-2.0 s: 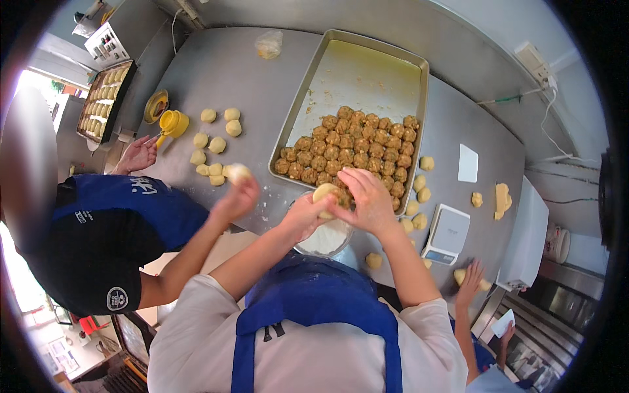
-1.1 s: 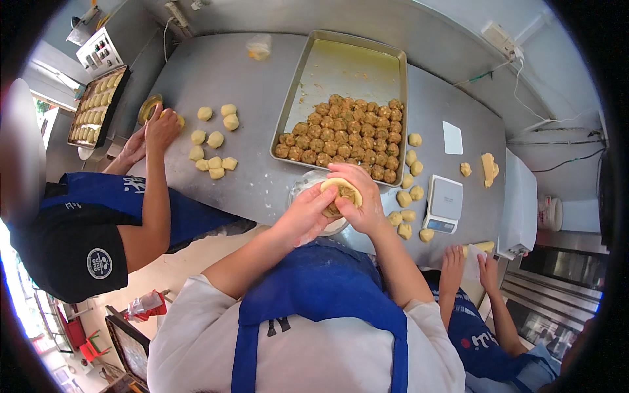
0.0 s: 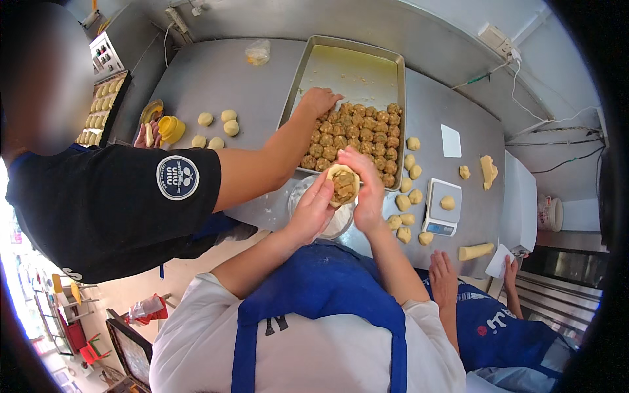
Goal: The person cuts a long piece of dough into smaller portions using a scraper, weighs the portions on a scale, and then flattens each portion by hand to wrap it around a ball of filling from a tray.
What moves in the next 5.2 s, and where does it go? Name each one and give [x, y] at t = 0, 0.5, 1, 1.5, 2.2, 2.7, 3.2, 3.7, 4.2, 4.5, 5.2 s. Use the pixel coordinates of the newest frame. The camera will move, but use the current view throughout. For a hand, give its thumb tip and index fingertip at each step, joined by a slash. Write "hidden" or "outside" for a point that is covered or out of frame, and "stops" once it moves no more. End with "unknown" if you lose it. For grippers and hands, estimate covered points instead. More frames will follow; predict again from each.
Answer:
pale dough portion: [342, 185] [333, 191] [335, 195] [347, 193] [333, 197] [303, 201] [228, 168] [229, 143] stops
pale dough portion: [378, 237] [378, 237] [378, 237] [378, 237] [378, 237] [378, 237] [378, 237] [351, 223] [314, 204] [317, 211] [332, 213]
left hand: [328, 179]/[339, 165] [338, 191]/[345, 171] [341, 196]/[344, 169] [344, 200]/[346, 166] [343, 191]/[347, 170] [291, 171]/[318, 174] [238, 161]/[258, 162] [301, 183]/[319, 191] [307, 179]/[333, 189] [304, 168]/[341, 178] [318, 167]/[353, 182]
right hand: [357, 182]/[343, 168] [344, 189]/[334, 178] [347, 192]/[334, 184] [351, 191]/[336, 187] [354, 192]/[333, 181] [300, 201]/[290, 185] [330, 241]/[330, 218] [375, 253]/[372, 237] [315, 215]/[322, 200] [304, 217]/[316, 172] [337, 166]/[320, 166]

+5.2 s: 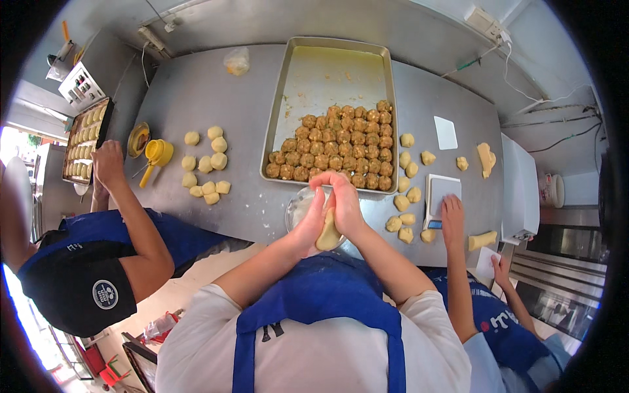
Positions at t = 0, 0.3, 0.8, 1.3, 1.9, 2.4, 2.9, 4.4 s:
pale dough portion: [328, 231] [319, 194] [319, 195] [325, 173] [328, 203] [333, 213] [326, 203] [320, 231]
brown filling ball: [383, 106] [383, 106] [381, 109] [345, 145] [334, 207] [332, 212] [333, 198] hidden
left hand: [310, 184]/[348, 192] [268, 161]/[335, 155] [311, 192]/[319, 193] [320, 166]/[328, 165] [318, 198]/[331, 186] [320, 197]/[337, 184] [325, 199]/[331, 173] [339, 222]/[334, 182]
right hand: [329, 181]/[312, 182] [322, 204]/[324, 186] [381, 106]/[389, 98] [341, 154]/[348, 129] [334, 218]/[336, 186] [333, 210]/[331, 182] [342, 200]/[330, 180] [338, 225]/[321, 205]

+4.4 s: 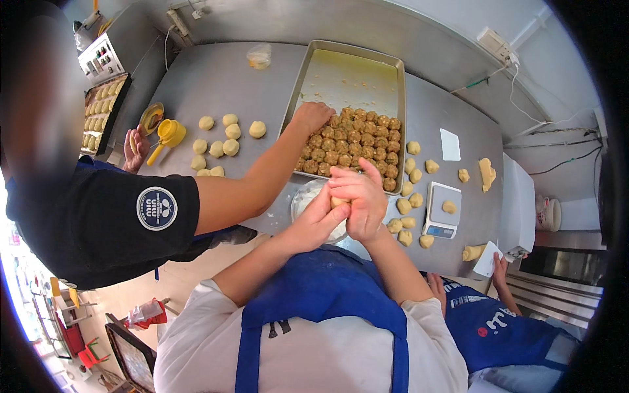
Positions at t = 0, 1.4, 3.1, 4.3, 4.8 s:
pale dough portion: [339, 201] [227, 161] stops
pale dough portion: [395, 226] [395, 226] [326, 232] [306, 206] [330, 190]
brown filling ball: hidden [351, 113] [351, 113] [344, 107] [335, 190]
left hand: [350, 207]/[348, 171] [313, 189]/[332, 202] [313, 178]/[346, 182] [302, 193]/[309, 192] [327, 186]/[337, 183]
right hand: [351, 205]/[336, 188] [308, 241]/[309, 216] [315, 199]/[321, 195] [339, 115]/[343, 106] [326, 194]/[328, 169]

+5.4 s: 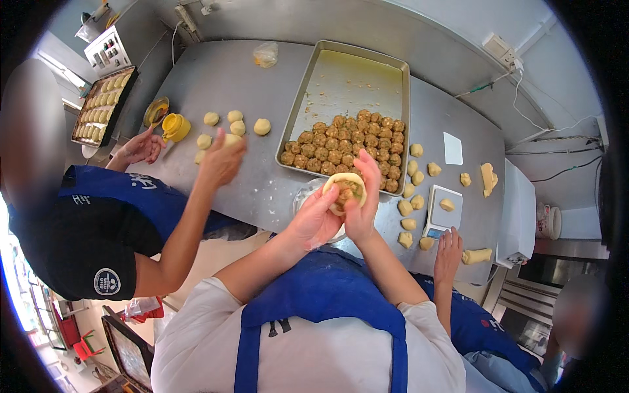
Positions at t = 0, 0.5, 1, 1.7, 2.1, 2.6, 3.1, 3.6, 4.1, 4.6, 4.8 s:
pale dough portion: [345, 191] [345, 187] [345, 187] [344, 185] [338, 185] [334, 192] [292, 204] [278, 201] [291, 203] [292, 206] [296, 211]
pale dough portion: hidden hidden hidden hidden hidden hidden [362, 205] [371, 207] [344, 208] [326, 210] [326, 211]
left hand: [330, 182]/[347, 176] [337, 188]/[342, 167] [344, 190]/[348, 166] [338, 192]/[332, 156] [339, 191]/[337, 160] [334, 198]/[335, 166] [295, 191]/[299, 189] [268, 186]/[284, 190] [285, 185]/[299, 190] [283, 188]/[301, 191] [292, 190]/[313, 191]
right hand: [347, 191]/[359, 163] [352, 190]/[349, 166] [351, 187]/[340, 171] [351, 185]/[340, 164] [350, 190]/[334, 175] [341, 200]/[334, 174] [364, 206]/[362, 204] [366, 211]/[372, 201] [341, 215]/[346, 204] [320, 214]/[321, 199] [296, 210]/[294, 191]

